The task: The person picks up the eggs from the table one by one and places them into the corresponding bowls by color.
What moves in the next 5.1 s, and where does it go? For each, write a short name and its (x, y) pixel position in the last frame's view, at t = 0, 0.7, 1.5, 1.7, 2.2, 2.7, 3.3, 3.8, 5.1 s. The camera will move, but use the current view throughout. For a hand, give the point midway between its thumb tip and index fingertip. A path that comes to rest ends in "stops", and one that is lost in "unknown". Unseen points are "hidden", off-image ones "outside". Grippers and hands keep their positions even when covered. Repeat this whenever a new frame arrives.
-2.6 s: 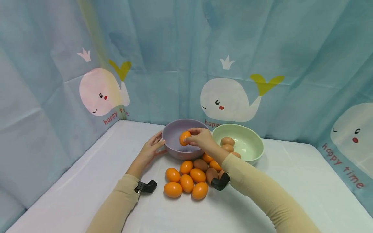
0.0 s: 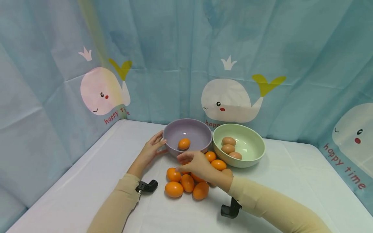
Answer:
orange egg: (174, 174) (173, 174) (171, 173) (171, 168) (178, 143) (186, 135) (187, 137) (185, 141) hidden
right hand: (172, 165) (166, 172) (164, 173) (164, 167) (173, 142) (182, 133) (183, 134) (182, 140) (174, 151)

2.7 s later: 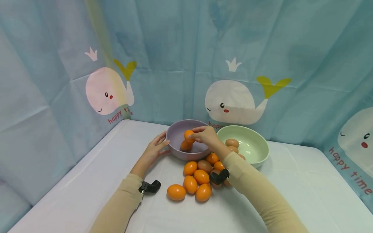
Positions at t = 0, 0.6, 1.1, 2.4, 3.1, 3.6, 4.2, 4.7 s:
orange egg: (189, 136) (190, 138) (189, 142) hidden (195, 145) stops
orange egg: (176, 192) (176, 192) (176, 192) (176, 192) (176, 192) (176, 192) (175, 180) (187, 145)
right hand: (186, 134) (187, 135) (185, 140) (177, 152) (168, 185) (169, 194) (168, 180) (183, 142)

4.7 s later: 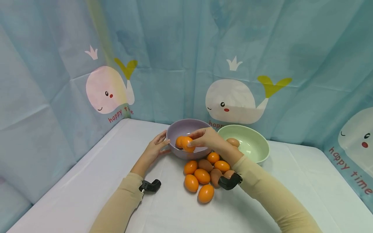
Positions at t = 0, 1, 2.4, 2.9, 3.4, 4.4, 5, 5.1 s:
orange egg: (188, 144) (191, 130) (192, 136) stops
orange egg: (206, 194) (206, 194) (206, 194) (206, 194) (206, 194) (206, 194) (203, 187) (202, 175)
right hand: (183, 142) (188, 127) (189, 131) (197, 141) (202, 163) (203, 191) (201, 185) (200, 174)

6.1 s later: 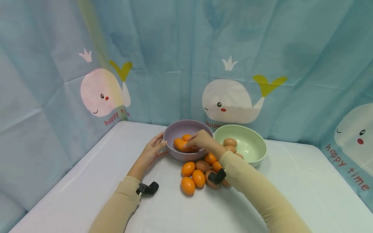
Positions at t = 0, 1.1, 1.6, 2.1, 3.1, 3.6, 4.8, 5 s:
orange egg: (188, 186) (188, 186) (188, 186) (188, 186) (184, 191) (183, 170) (177, 131) (177, 133)
right hand: (182, 145) (186, 140) (195, 158) (189, 174) (180, 191) (178, 169) (174, 130) (173, 132)

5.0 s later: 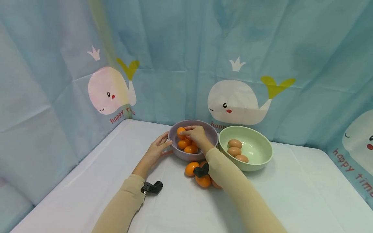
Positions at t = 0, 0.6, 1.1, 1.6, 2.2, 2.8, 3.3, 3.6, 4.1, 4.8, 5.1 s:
orange egg: (182, 133) (181, 138) (181, 140) (185, 138) stops
orange egg: (203, 180) (203, 180) (203, 180) (203, 180) (203, 180) (201, 180) (197, 182) (197, 171) (198, 160) (195, 140) (194, 140)
right hand: (178, 131) (177, 136) (179, 135) (191, 140) (199, 166) (196, 175) (191, 180) (191, 169) (193, 156) (191, 137) (190, 137)

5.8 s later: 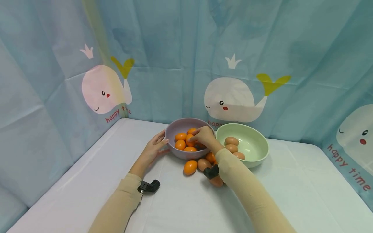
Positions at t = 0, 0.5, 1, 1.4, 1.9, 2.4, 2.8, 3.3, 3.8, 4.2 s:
orange egg: (190, 168) (190, 168) (190, 168) (190, 168) (190, 168) (189, 167) (185, 170) (177, 170) (177, 171) (180, 152)
right hand: (186, 139) (186, 138) (191, 137) (194, 148) (193, 162) (189, 166) (182, 168) (175, 173) (175, 169) (179, 151)

